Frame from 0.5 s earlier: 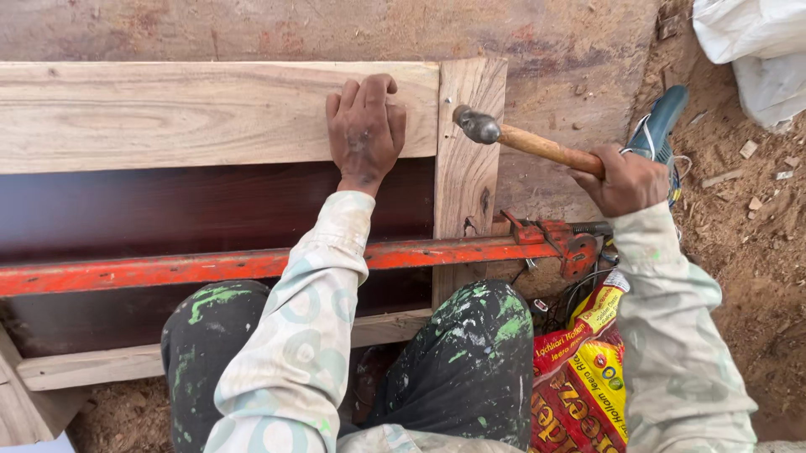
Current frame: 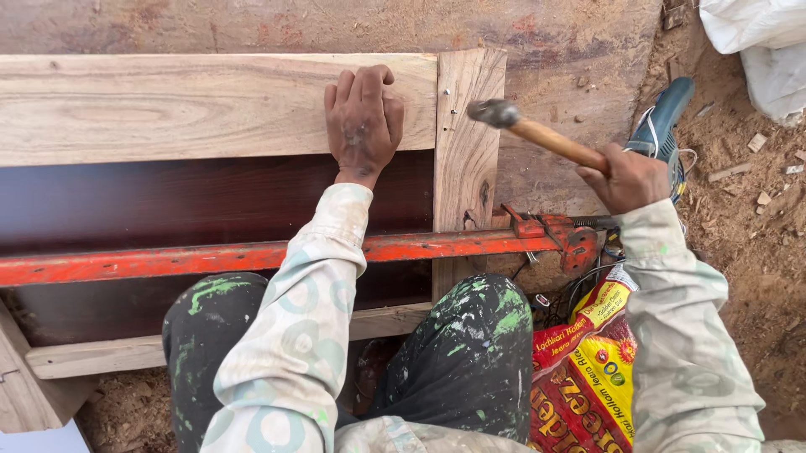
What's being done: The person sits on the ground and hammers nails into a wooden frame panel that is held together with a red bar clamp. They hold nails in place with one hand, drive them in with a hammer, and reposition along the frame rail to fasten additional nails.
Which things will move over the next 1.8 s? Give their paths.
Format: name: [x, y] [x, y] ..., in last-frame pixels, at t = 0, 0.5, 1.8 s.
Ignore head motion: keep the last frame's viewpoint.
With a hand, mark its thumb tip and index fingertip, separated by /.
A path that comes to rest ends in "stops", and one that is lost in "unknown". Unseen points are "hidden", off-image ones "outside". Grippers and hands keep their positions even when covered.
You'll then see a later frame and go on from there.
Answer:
wooden-handled hammer: [554, 141] [715, 325] outside
left hand: [390, 91]/[386, 80] [373, 66]/[384, 53] [497, 143]/[469, 143]
right hand: [577, 167]/[603, 162] [632, 384]/[605, 353] outside

